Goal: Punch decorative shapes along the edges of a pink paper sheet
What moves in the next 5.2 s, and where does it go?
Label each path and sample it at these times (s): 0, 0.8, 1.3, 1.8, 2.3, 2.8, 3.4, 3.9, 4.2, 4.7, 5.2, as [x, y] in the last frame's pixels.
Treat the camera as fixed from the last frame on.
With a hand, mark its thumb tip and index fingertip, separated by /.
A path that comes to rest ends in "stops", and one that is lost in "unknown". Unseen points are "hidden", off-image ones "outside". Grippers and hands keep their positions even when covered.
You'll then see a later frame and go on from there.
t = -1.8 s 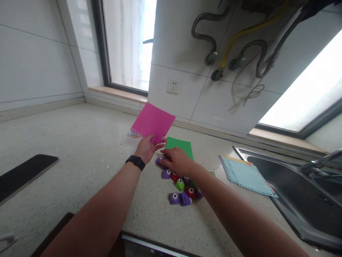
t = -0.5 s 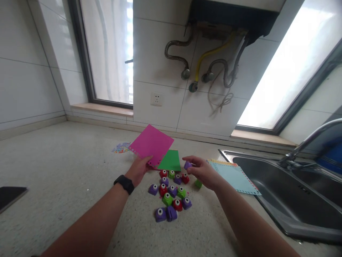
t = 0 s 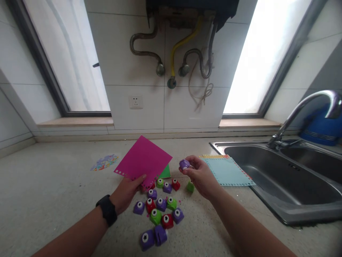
pink paper sheet: [144, 160] [137, 166] [136, 168] [144, 165] [151, 164] [151, 165] [150, 165] [150, 165] [150, 166] [150, 167] [148, 165]
purple craft punch: [184, 164] [180, 172] [179, 174] [175, 173] [167, 177] [161, 181] [159, 182] [158, 182] [157, 182] [156, 183] [158, 180]
left hand: [148, 174]/[148, 181] [147, 175]/[146, 179] [146, 176]/[146, 182] [148, 180]/[148, 184] [152, 178]/[154, 177] [152, 179]/[156, 174] [152, 180]/[157, 174] [152, 179]/[156, 173] [152, 180]/[155, 172] [153, 181]/[156, 174] [151, 179]/[154, 172]
right hand: [181, 172]/[185, 163] [172, 184]/[179, 170] [170, 187]/[176, 173] [170, 176]/[170, 175] [166, 178]/[166, 181] [161, 180]/[163, 187] [160, 180]/[163, 188] [160, 180]/[163, 187] [160, 180]/[162, 188] [160, 182]/[164, 188] [163, 178]/[165, 184]

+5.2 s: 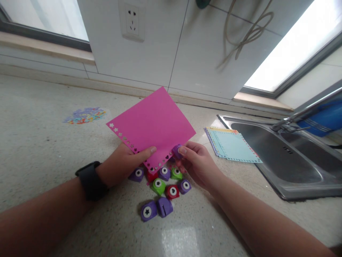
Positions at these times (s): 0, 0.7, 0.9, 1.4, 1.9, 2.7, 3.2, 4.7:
pink paper sheet: [153, 126] [154, 123] [155, 123] [154, 123] [149, 119] [148, 118] [148, 118] [140, 119]
purple craft punch: [177, 151] [185, 161] [181, 165] [174, 165] stops
purple craft punch: [185, 186] [185, 186] [185, 186] [185, 186] [185, 186] [185, 186] [185, 177] [210, 139]
green craft punch: hidden hidden hidden hidden [197, 161] hidden hidden [184, 169]
left hand: [159, 146]/[160, 138] [153, 138]/[159, 134] [152, 139]/[159, 137] [152, 139]/[153, 142] [149, 136]/[148, 140] [149, 135]/[147, 141] [149, 136]/[148, 139] [150, 141]/[146, 150]
right hand: [177, 147]/[176, 154] [179, 163]/[182, 165] [177, 167]/[182, 171] [184, 158]/[177, 159] [195, 162]/[197, 161] [171, 191]/[176, 171] [193, 186]/[178, 178] [204, 149]/[211, 137]

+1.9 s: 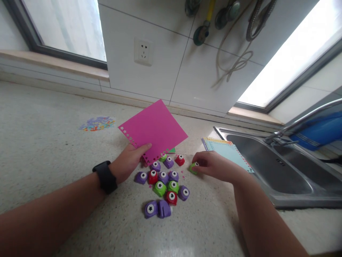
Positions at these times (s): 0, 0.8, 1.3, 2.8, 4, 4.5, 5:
pink paper sheet: [154, 130] [154, 129] [154, 129] [147, 130] hidden [157, 135] [160, 138]
purple craft punch: [184, 193] [184, 193] [184, 182] [214, 148] [200, 150] [192, 154] [181, 159]
green craft punch: [194, 168] hidden hidden [183, 175] stops
left hand: [154, 144]/[153, 147] [154, 143]/[152, 148] [154, 143]/[153, 146] [155, 148]/[151, 155] unknown
right hand: [192, 169]/[194, 168] [170, 192]/[175, 175] [189, 190]/[177, 182] [198, 156]/[204, 146] [191, 155]/[190, 147] [188, 153]/[182, 156] [179, 157]/[174, 164]

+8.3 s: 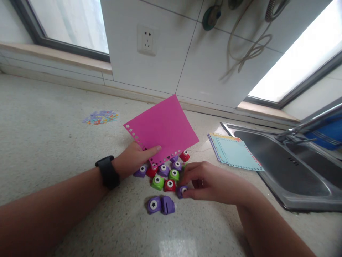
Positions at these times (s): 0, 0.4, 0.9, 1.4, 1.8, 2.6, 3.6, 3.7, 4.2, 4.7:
pink paper sheet: [163, 130] [160, 125] [155, 122] [156, 124] [153, 121] [151, 125] [152, 127] [153, 127] [158, 130] [161, 131]
red craft punch: [170, 186] [170, 186] [170, 186] [171, 181] [196, 145] [212, 138] [200, 145] [198, 145] [188, 148] [185, 151]
left hand: [165, 144]/[167, 137] [162, 142]/[163, 137] [160, 139]/[153, 144] [160, 140]/[155, 143] [158, 139]/[151, 149] [160, 147]/[150, 160] [162, 147]/[158, 148] [162, 147]/[157, 146] [164, 148]/[161, 141] [164, 148]/[163, 142]
right hand: [184, 200]/[179, 194] [191, 157]/[193, 161] [165, 186]/[163, 181] [173, 188]/[171, 183] [202, 147]/[201, 143] [215, 145]/[219, 134] [203, 152]/[201, 143] [202, 151]/[198, 142] [193, 148]/[187, 150] [188, 149]/[184, 153]

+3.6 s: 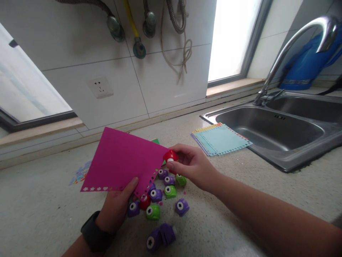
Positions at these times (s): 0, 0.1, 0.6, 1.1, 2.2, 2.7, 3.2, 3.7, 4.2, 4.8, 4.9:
pink paper sheet: [124, 162] [125, 161] [132, 161] [134, 161] [133, 161] [134, 161] [135, 162] [133, 159] [132, 159] [127, 155] [126, 154]
red craft punch: [170, 157] [169, 158] [163, 165] [162, 168] [161, 168] [162, 168] [162, 172] [162, 170] [162, 169] [166, 183] [167, 194]
left hand: [139, 176]/[140, 177] [139, 177]/[140, 175] [141, 176]/[141, 168] [141, 177]/[142, 169] [141, 177]/[143, 171] [142, 179]/[144, 174] [143, 179]/[145, 174] [143, 180]/[146, 173] [142, 178]/[145, 172] [137, 172]/[134, 188] [136, 172]/[135, 187]
right hand: [164, 168]/[165, 158] [163, 167]/[164, 157] [160, 165]/[161, 168] [157, 168]/[160, 171] [155, 168]/[160, 171] [156, 169]/[161, 171] [154, 175]/[161, 174] [154, 173]/[158, 172] [155, 171]/[158, 170] [161, 190]/[161, 184] [163, 207]/[162, 199]

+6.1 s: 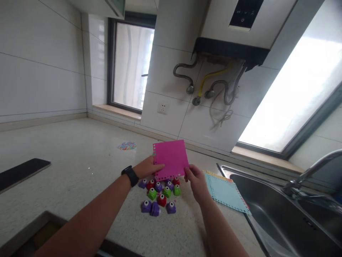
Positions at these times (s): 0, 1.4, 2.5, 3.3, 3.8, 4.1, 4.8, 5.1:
pink paper sheet: [170, 159] [166, 162] [159, 151] [163, 152] [157, 151] [158, 151] [158, 152] [161, 153]
green craft punch: [167, 192] [167, 192] [167, 192] [175, 178] [200, 163] [197, 166] [192, 167] [187, 167]
left hand: [167, 166]/[165, 168] [164, 167]/[166, 162] [157, 156]/[158, 152] [162, 161]/[160, 158] [159, 159]/[158, 157] [162, 162]/[159, 160] [161, 161]/[159, 158] [161, 162]/[158, 152]
right hand: [185, 167]/[183, 171] [181, 171]/[180, 173] [170, 191]/[171, 186] [176, 183]/[174, 175] [200, 167]/[205, 161] [193, 172]/[201, 163] [189, 172]/[193, 163] [187, 167]/[185, 165]

